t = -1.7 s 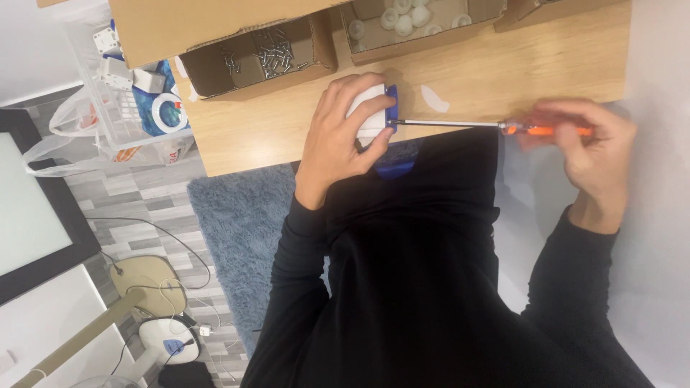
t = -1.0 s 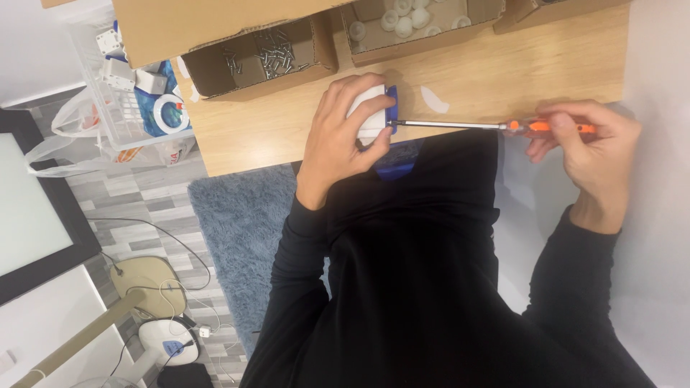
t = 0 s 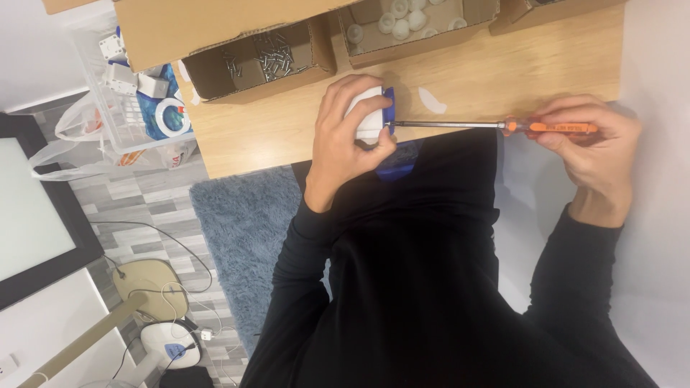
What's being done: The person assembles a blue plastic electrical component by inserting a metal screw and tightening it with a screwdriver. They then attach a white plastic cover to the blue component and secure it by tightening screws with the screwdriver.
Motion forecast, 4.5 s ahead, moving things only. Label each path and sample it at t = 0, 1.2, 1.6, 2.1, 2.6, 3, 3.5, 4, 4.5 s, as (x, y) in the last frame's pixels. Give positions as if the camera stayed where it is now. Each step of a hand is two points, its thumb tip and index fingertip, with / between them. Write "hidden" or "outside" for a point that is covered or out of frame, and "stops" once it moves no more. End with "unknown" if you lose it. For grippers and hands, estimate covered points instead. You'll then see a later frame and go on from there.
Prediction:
orange-handled screwdriver: (498, 125) (523, 112) (526, 103) (523, 116) (519, 123) (512, 126) (509, 124) (503, 122) (500, 121)
small metal screw: (388, 124) (271, 65) hidden hidden hidden hidden hidden hidden hidden
left hand: (386, 125)/(388, 106) (273, 63)/(262, 76) (375, 132)/(357, 110) (400, 136)/(375, 95) (398, 123)/(377, 112) (394, 127)/(380, 114) (394, 128)/(389, 113) (394, 127)/(394, 111) (393, 126)/(395, 112)
right hand: (534, 134)/(544, 123) (572, 133)/(587, 117) (588, 120)/(593, 108) (592, 118)/(601, 111) (588, 126)/(596, 115) (581, 127)/(586, 116) (576, 124)/(583, 114) (572, 112)/(569, 112) (547, 129)/(564, 112)

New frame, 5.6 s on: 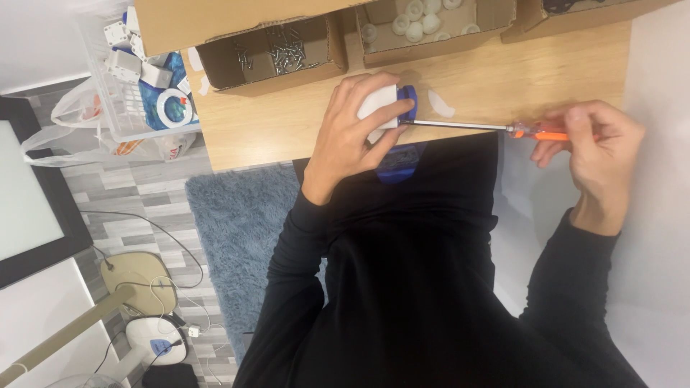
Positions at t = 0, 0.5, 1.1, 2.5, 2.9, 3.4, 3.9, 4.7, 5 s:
right hand: (569, 105)/(551, 124) (560, 126)/(562, 113) (550, 130)/(557, 110) (544, 140)/(571, 119) (553, 122)/(555, 119) (550, 135)/(553, 113) (543, 136)/(562, 125) (549, 134)/(562, 130) (561, 138)/(572, 134)

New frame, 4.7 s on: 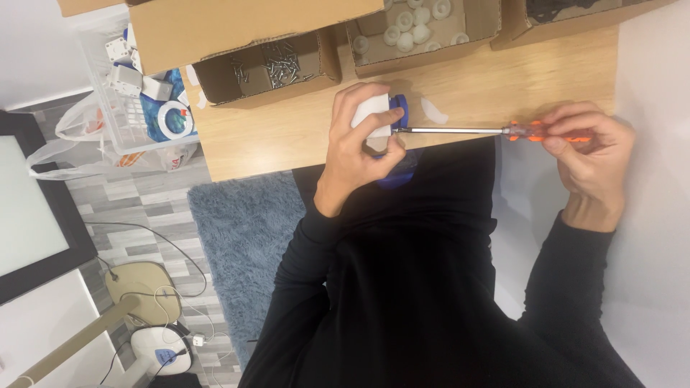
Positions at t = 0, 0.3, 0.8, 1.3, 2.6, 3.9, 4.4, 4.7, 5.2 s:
orange-handled screwdriver: (498, 130) (505, 132) (518, 133) (532, 119) (523, 131) (504, 141) (500, 144) stops
white and blue plastic electrical component: (379, 119) (379, 121) (376, 124) (377, 122) (380, 138) stops
left hand: (391, 131)/(400, 115) (397, 129)/(400, 117) (392, 125)/(396, 123) (275, 68)/(268, 86) (406, 154)/(391, 123) (403, 153)/(399, 134) stops
right hand: (542, 138)/(555, 133) (554, 141)/(565, 136) (573, 145)/(584, 141) (578, 147)/(601, 135) (600, 128)/(605, 122) (572, 133)/(575, 125) (553, 139)/(562, 132) (543, 150)/(559, 145) (544, 142)/(551, 132)

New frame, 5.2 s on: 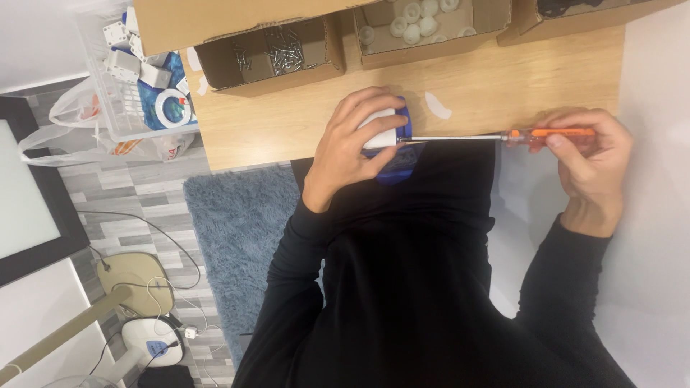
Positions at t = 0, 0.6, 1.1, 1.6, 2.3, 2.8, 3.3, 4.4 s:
right hand: (548, 136)/(555, 127) (547, 133)/(549, 128) (549, 127)/(547, 127) (552, 120)/(544, 132) (548, 133)/(547, 131) (551, 128)/(548, 131) (556, 133)/(544, 125) (538, 148)/(544, 142)

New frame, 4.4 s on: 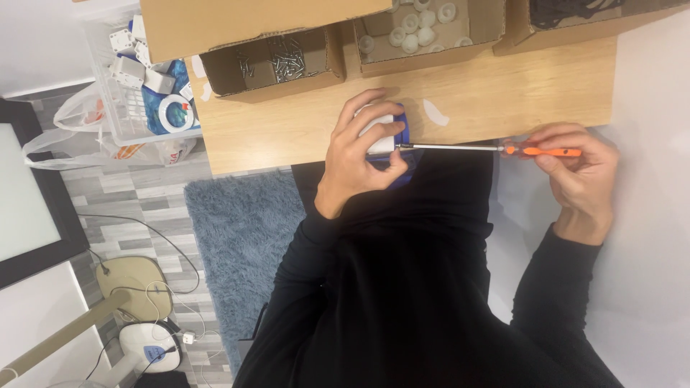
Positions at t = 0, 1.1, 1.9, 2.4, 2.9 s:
orange-handled screwdriver: (494, 149) (495, 147) (513, 125) (505, 104) (490, 93)
left hand: (393, 146)/(400, 131) (399, 145)/(401, 132) (372, 116)/(369, 112) (346, 110)/(328, 112) (411, 150)/(408, 98)
right hand: (535, 155)/(542, 149) (537, 159)/(543, 153) (557, 145)/(568, 141) (536, 119)/(549, 105) (522, 101)/(526, 94)

